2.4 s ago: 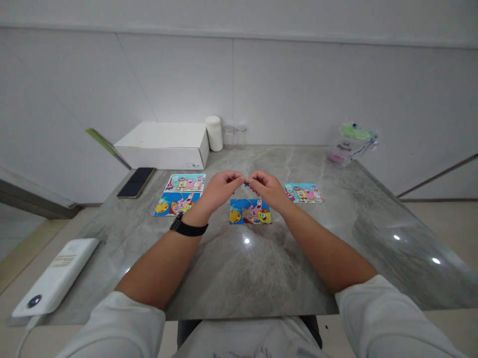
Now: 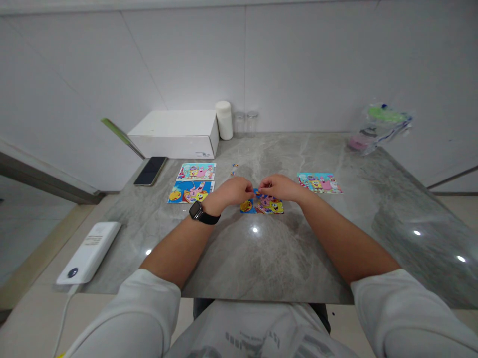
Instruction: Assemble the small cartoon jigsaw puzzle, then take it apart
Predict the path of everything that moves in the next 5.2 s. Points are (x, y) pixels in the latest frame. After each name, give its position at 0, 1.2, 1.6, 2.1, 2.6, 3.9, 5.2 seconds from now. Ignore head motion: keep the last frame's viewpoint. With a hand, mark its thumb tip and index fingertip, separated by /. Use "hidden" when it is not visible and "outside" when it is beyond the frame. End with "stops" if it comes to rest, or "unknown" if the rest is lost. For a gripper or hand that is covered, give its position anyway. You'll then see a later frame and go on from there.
small jigsaw piece: (234, 170) (234, 170) (234, 170) (234, 170) (234, 170) (231, 172) (254, 176)
left hand: (253, 195)/(251, 196) (251, 201)/(252, 204) (251, 201)/(251, 203) (246, 201)/(249, 200) (249, 202)/(249, 201) (232, 174)/(231, 172) (250, 174)/(250, 176)
right hand: (258, 192)/(260, 195) (258, 203)/(260, 207) (258, 202)/(259, 206) (259, 202)/(258, 204) (258, 204)/(257, 205) (259, 181)/(258, 182) (256, 177)/(257, 180)

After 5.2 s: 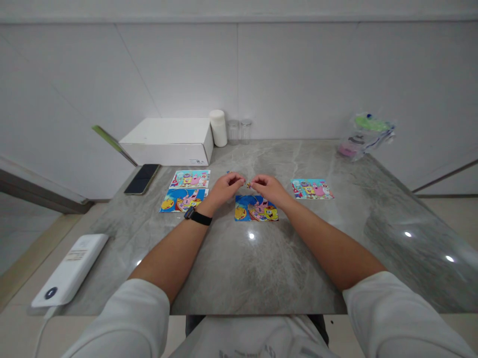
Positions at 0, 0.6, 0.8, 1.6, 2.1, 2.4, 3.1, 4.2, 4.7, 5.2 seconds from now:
small jigsaw piece: (248, 184) (248, 188) (248, 189) (251, 206) (251, 206) (251, 206) (253, 206) hidden hidden hidden
small jigsaw piece: (229, 172) (229, 172) (229, 172) (229, 172) (229, 172) (229, 172) (229, 172) (229, 172) (244, 181) (249, 184)
left hand: (244, 181)/(244, 183) (247, 188)/(245, 191) (247, 190)/(244, 194) (251, 207)/(245, 203) (249, 206)/(245, 204) (248, 206)/(246, 204) (253, 206)/(246, 204) (228, 174)/(228, 174) (240, 181)/(240, 181) (246, 186)/(247, 183)
right hand: (251, 185)/(251, 187) (248, 187)/(251, 189) (248, 190)/(251, 192) (256, 206)/(254, 207) (255, 206)/(254, 206) (255, 206)/(253, 206) (256, 205)/(255, 204) (264, 177)/(262, 178) (258, 178)/(258, 180) (252, 186)/(252, 188)

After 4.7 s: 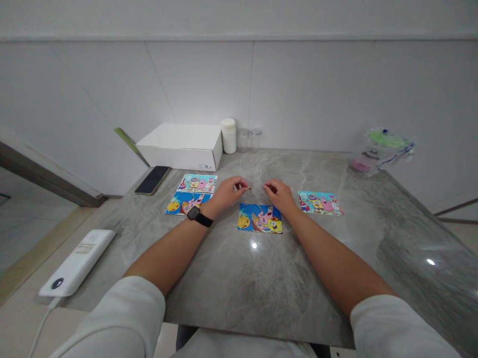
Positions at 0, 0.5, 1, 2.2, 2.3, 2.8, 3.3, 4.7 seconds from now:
small jigsaw piece: (249, 189) (253, 193) (253, 194) stops
left hand: (245, 189)/(245, 189) (251, 194)/(252, 191) (250, 194)/(249, 196) (252, 197)/(249, 200) stops
right hand: (264, 187)/(263, 189) (257, 194)/(256, 197) (257, 193)/(258, 197) (254, 199)/(254, 200) (253, 200)/(254, 201) (253, 199)/(255, 201) (256, 194)/(256, 197) (256, 196)/(256, 197)

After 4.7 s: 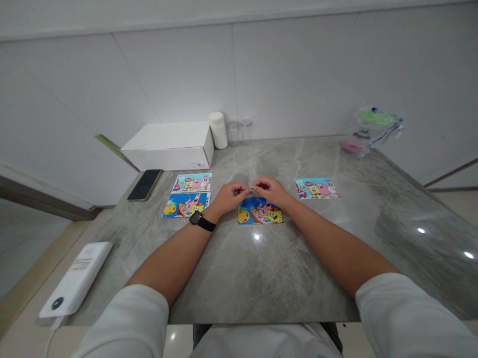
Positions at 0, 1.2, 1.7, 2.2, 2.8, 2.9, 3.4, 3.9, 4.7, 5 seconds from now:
small jigsaw piece: (250, 190) (250, 193) (250, 193) (251, 201) (250, 208) (250, 209) (250, 209) (250, 208) hidden hidden
left hand: (247, 191)/(247, 196) (248, 190)/(247, 194) (251, 194)/(250, 197) (246, 202)/(247, 201) (247, 211)/(247, 205) (248, 211)/(247, 205) (247, 211)/(247, 204) (247, 210)/(247, 203) (253, 207)/(246, 203) (250, 201)/(246, 202)
right hand: (254, 189)/(254, 190) (253, 199)/(253, 200) (249, 200)/(245, 190) (257, 205)/(254, 204) (254, 208)/(251, 208) (254, 208)/(251, 208) (254, 208)/(252, 208) (254, 208)/(251, 207) (259, 196)/(258, 197) (261, 186)/(260, 187)

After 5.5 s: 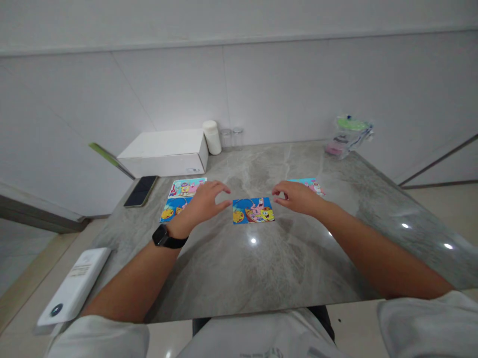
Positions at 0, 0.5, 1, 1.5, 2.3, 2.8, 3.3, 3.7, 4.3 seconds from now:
dark blue cartoon jigsaw puzzle: (253, 210) (253, 210) (265, 217) (314, 225) (314, 202) (307, 187) stops
left hand: (231, 201)/(230, 195) (234, 222)/(235, 210) (245, 227)/(248, 215) (290, 235)/(293, 224) (299, 214)/(298, 204) (295, 198)/(292, 190) (294, 200)/(292, 191) (295, 200)/(291, 189) (285, 186)/(283, 179)
right hand: (276, 200)/(273, 197) (275, 219)/(267, 209) (288, 229)/(279, 217) (337, 239)/(324, 226) (333, 212)/(321, 203) (325, 195)/(313, 187) (325, 198)/(314, 189) (326, 198)/(315, 189) (325, 183)/(316, 176)

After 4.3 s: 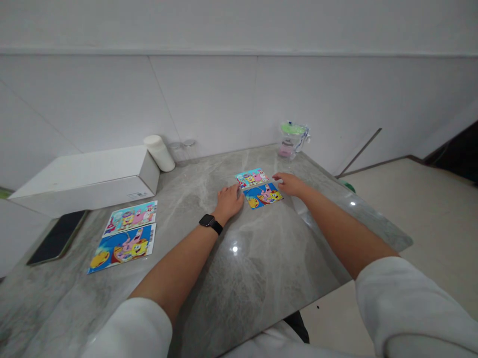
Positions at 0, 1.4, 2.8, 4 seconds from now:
left hand: (243, 195)/(241, 188) (181, 221)/(186, 212) (187, 241)/(195, 242) (181, 234)/(184, 227)
right hand: (279, 185)/(272, 179) (227, 199)/(215, 191) (215, 227)/(204, 229) (214, 226)/(204, 229)

